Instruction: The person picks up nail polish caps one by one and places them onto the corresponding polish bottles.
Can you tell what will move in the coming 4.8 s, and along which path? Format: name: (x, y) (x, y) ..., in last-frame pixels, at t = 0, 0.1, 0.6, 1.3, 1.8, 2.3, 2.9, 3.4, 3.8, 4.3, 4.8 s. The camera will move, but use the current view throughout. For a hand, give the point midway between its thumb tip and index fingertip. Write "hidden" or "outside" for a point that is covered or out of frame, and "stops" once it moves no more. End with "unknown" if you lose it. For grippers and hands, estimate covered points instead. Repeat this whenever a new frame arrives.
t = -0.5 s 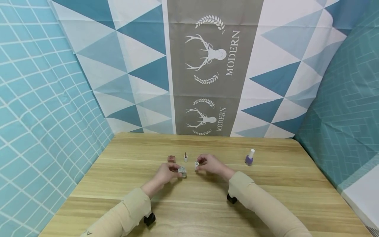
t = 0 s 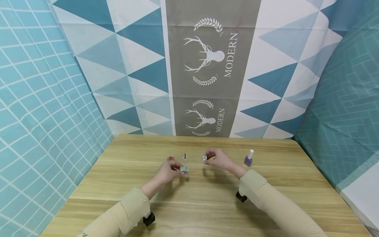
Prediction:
pale gray-green nail polish bottle: (185, 170) (185, 169) (188, 164) (197, 162) (204, 164) (209, 170) (213, 173) (214, 174) stops
white nail polish cap with pale brush: (204, 159) (206, 157) (216, 148) (226, 142) (226, 147) (226, 154) (228, 161) (229, 162) (228, 162) stops
left hand: (180, 172) (180, 171) (184, 166) (193, 163) (200, 166) (205, 171) (209, 175) (210, 175) stops
right hand: (201, 161) (203, 159) (213, 151) (222, 145) (223, 150) (224, 157) (224, 162) (225, 163) (224, 164) (223, 164) (221, 166)

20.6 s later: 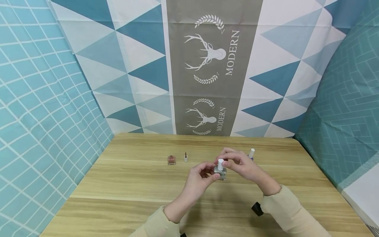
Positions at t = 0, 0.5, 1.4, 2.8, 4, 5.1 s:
pale gray-green nail polish bottle: (220, 172) (220, 172) (221, 172) (220, 172) (219, 170) (236, 160)
white nail polish cap with pale brush: (221, 164) (220, 163) (222, 162) (221, 163) (220, 159) (239, 151)
left hand: (217, 172) (216, 172) (217, 172) (216, 172) (215, 169) (203, 159)
right hand: (216, 165) (215, 164) (216, 165) (215, 164) (216, 162) (234, 150)

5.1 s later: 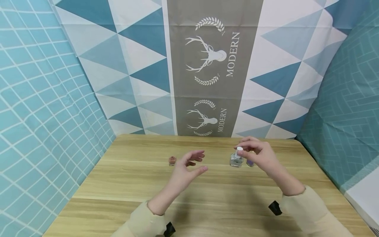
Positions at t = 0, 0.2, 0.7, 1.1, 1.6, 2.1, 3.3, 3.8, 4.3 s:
pale gray-green nail polish bottle: (236, 161) (243, 157) (254, 157) (258, 162) (257, 167) (257, 169) stops
white nail polish cap with pale brush: (239, 151) (246, 148) (259, 149) (262, 156) (261, 160) (260, 163) (259, 166) (259, 166) hidden
left hand: (203, 160) (194, 157) (175, 155) (170, 154) (169, 158) (169, 159) (168, 163) stops
right hand: (235, 151) (242, 149) (256, 149) (258, 155) (258, 160) (257, 162) (256, 162) (252, 151) (231, 145)

